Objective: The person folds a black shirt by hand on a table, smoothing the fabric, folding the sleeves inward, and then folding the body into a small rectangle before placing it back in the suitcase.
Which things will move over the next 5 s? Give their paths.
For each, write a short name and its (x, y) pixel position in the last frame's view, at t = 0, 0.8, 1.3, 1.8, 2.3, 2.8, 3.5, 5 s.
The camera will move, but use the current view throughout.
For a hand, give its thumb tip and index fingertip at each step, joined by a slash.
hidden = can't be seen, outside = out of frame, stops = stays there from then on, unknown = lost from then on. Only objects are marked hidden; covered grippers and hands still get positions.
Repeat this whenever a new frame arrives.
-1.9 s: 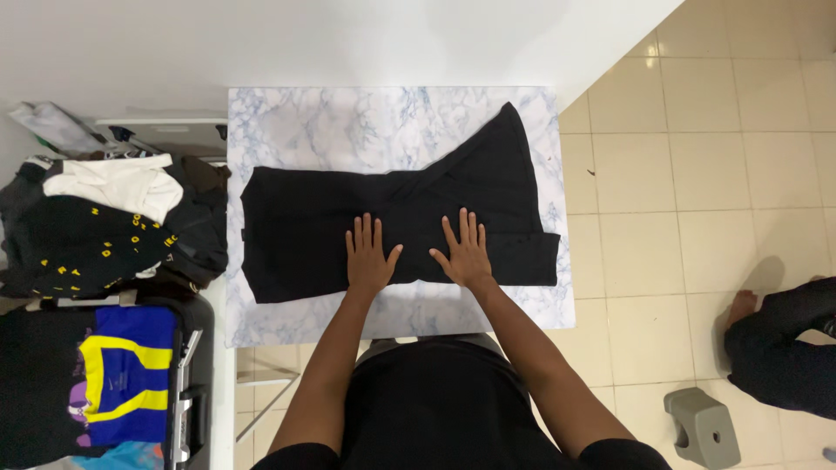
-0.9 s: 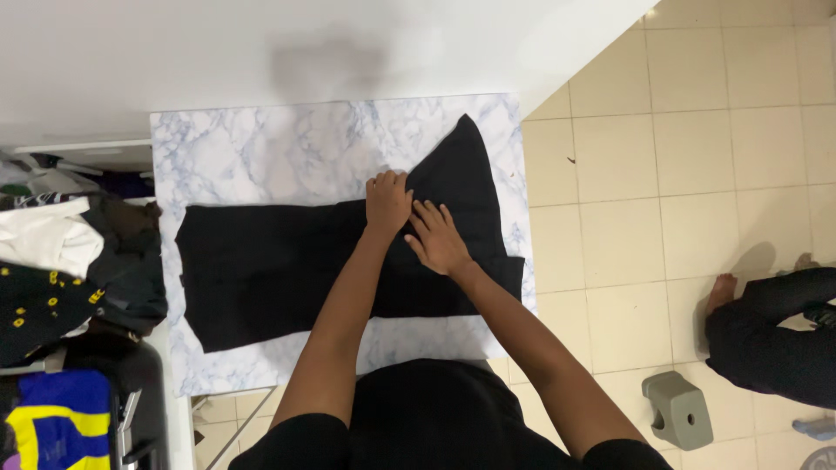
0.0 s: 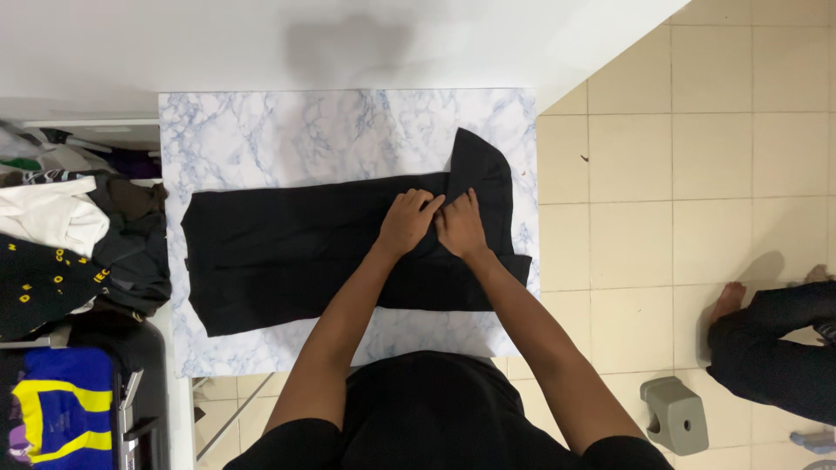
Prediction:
left hand: (431, 214)/(442, 196) (439, 212)/(452, 204) (435, 213)/(447, 197) (452, 185)/(451, 174) (441, 177)/(441, 174) (465, 187)/(464, 176) (480, 172)/(477, 172) (420, 223)/(418, 212)
right hand: (436, 219)/(443, 211) (454, 181)/(464, 179) (500, 189)/(514, 184) (504, 192)/(513, 201) (502, 189)/(519, 182) (525, 189)/(522, 179) (513, 187)/(517, 184) (437, 213)/(446, 199)

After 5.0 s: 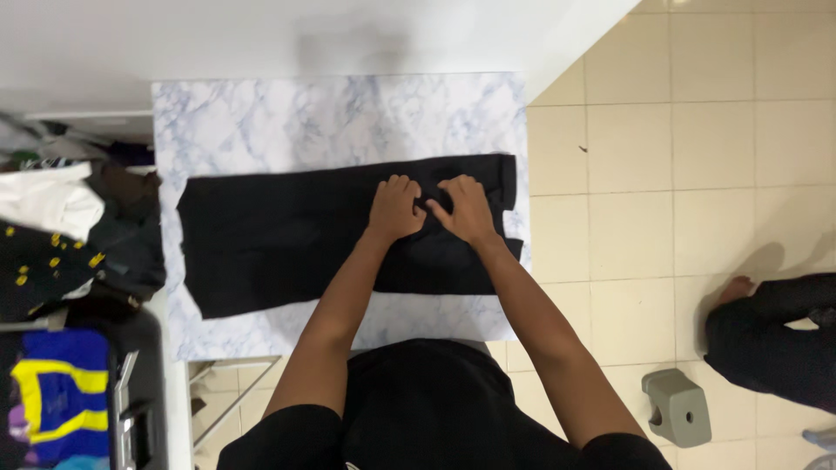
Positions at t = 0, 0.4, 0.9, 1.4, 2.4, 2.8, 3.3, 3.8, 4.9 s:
black printed T-shirt: (350, 235) (351, 230) (345, 244) (343, 240) (315, 239) (316, 238) (325, 229) (325, 230) (339, 232)
left hand: (418, 207)/(416, 196) (343, 218)/(342, 198) (318, 232)/(327, 220) (267, 236)/(267, 216) (201, 234)/(206, 225) (209, 254)/(206, 246) (214, 243)/(213, 244) (218, 240)/(205, 239) (302, 235)/(300, 234)
right hand: (436, 196)/(445, 182) (389, 215)/(384, 201) (396, 220)/(394, 215) (344, 235)/(340, 221) (297, 217)/(295, 211) (264, 247)/(269, 239) (261, 240)/(264, 237) (270, 237)/(278, 227) (346, 230)/(354, 224)

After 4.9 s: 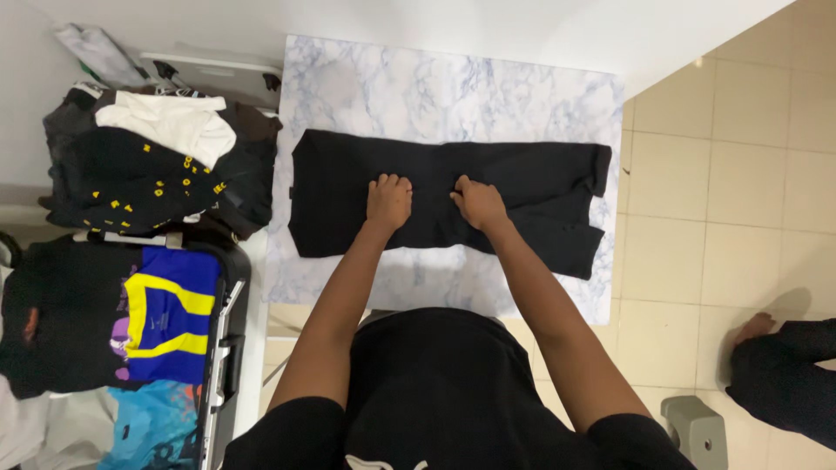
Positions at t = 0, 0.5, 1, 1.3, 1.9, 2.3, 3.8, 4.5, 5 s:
black printed T-shirt: (447, 196) (454, 197) (459, 198) (452, 195) (454, 196) (457, 193) (468, 183) (465, 200) (464, 199)
left hand: (411, 194)/(409, 193) (457, 200)/(456, 188) (476, 201)/(470, 191) (497, 204)/(494, 195) (555, 217)/(555, 200) (560, 218)/(557, 198) (563, 188)/(560, 187) (529, 202)/(518, 194) (480, 203)/(476, 198)
right hand: (454, 194)/(461, 191) (482, 203)/(483, 198) (495, 202)/(502, 198) (517, 205)/(519, 204) (569, 211)/(572, 197) (587, 212)/(597, 198) (620, 186)/(625, 186) (557, 200)/(559, 195) (519, 207)/(523, 192)

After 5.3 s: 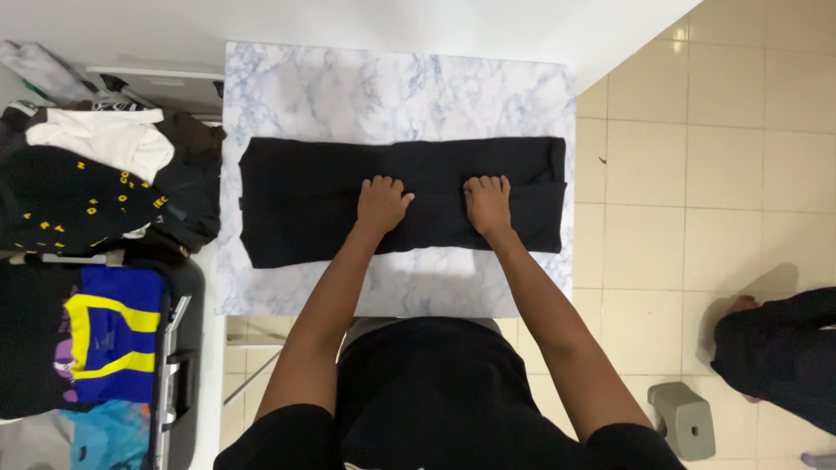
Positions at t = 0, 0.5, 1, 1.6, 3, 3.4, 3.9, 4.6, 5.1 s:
black printed T-shirt: (402, 197) (408, 194) (405, 192) (402, 186) (396, 188) (396, 188) (396, 188) (417, 187) (417, 182)
left hand: (411, 199)/(400, 193) (367, 211)/(363, 202) (348, 202)/(346, 196) (313, 194)/(303, 184) (325, 206)/(304, 177) (359, 196)/(347, 171) (388, 189)/(379, 166) (545, 207)/(537, 186) (563, 211)/(557, 207)
right hand: (464, 196)/(465, 192) (420, 198)/(421, 190) (397, 195)/(395, 180) (358, 190)/(358, 180) (388, 196)/(402, 160) (378, 194)/(394, 160) (409, 187)/(423, 154) (547, 153)/(577, 128) (552, 140)/(570, 131)

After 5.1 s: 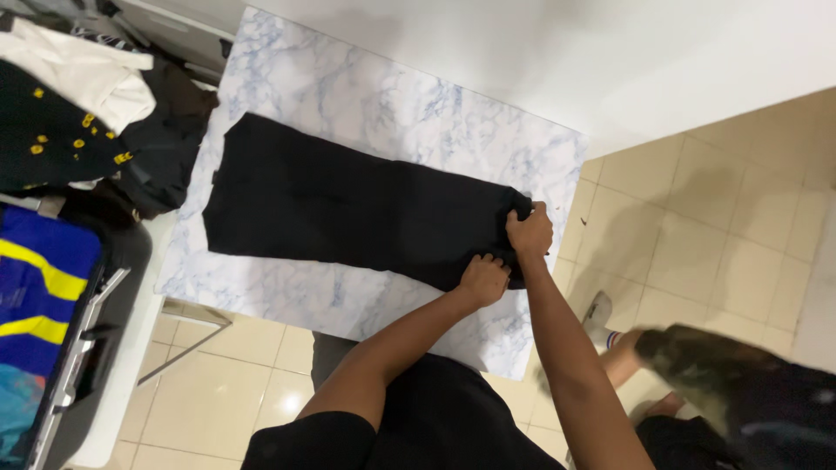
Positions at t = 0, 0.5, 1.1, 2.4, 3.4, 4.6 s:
black printed T-shirt: (372, 211) (363, 204) (356, 211) (363, 223) (351, 220) (285, 243)
left hand: (506, 280)/(502, 274) (492, 250)/(491, 245) (454, 252)/(444, 252) (434, 270)/(423, 276) (462, 291)/(453, 291) (298, 280)/(303, 279)
right hand: (514, 210)/(533, 205) (481, 183)/(495, 187) (474, 167)/(479, 172) (477, 197)/(507, 186) (470, 201)/(483, 198) (319, 198)/(333, 194)

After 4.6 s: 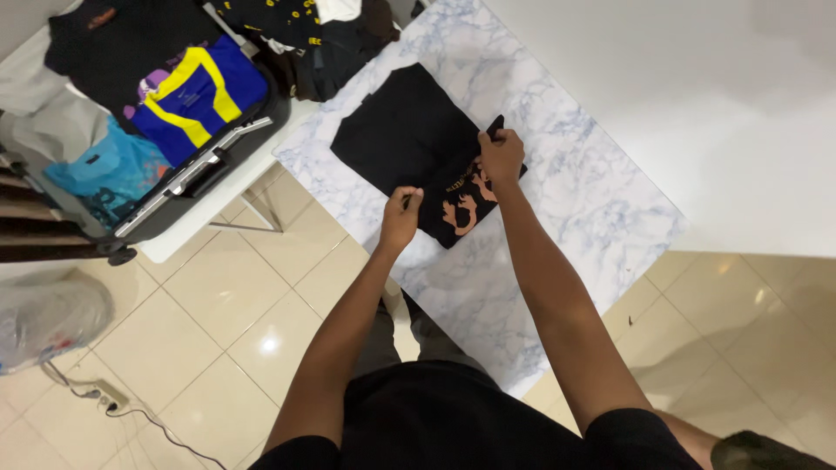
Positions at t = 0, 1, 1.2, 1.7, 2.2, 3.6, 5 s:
black printed T-shirt: (427, 157) (407, 146) (406, 139) (406, 142) (399, 152) (380, 186) (386, 162)
left hand: (421, 192)/(421, 195) (342, 140)/(342, 144) (344, 133)/(339, 129) (343, 138)/(336, 119) (395, 177)/(362, 142) (352, 239)/(354, 228) (346, 159)/(332, 154)
right hand: (481, 134)/(490, 139) (404, 89)/(418, 89) (404, 87)/(409, 81) (408, 122)/(420, 99) (411, 150)/(437, 121) (436, 232)/(435, 216) (433, 144)/(448, 142)

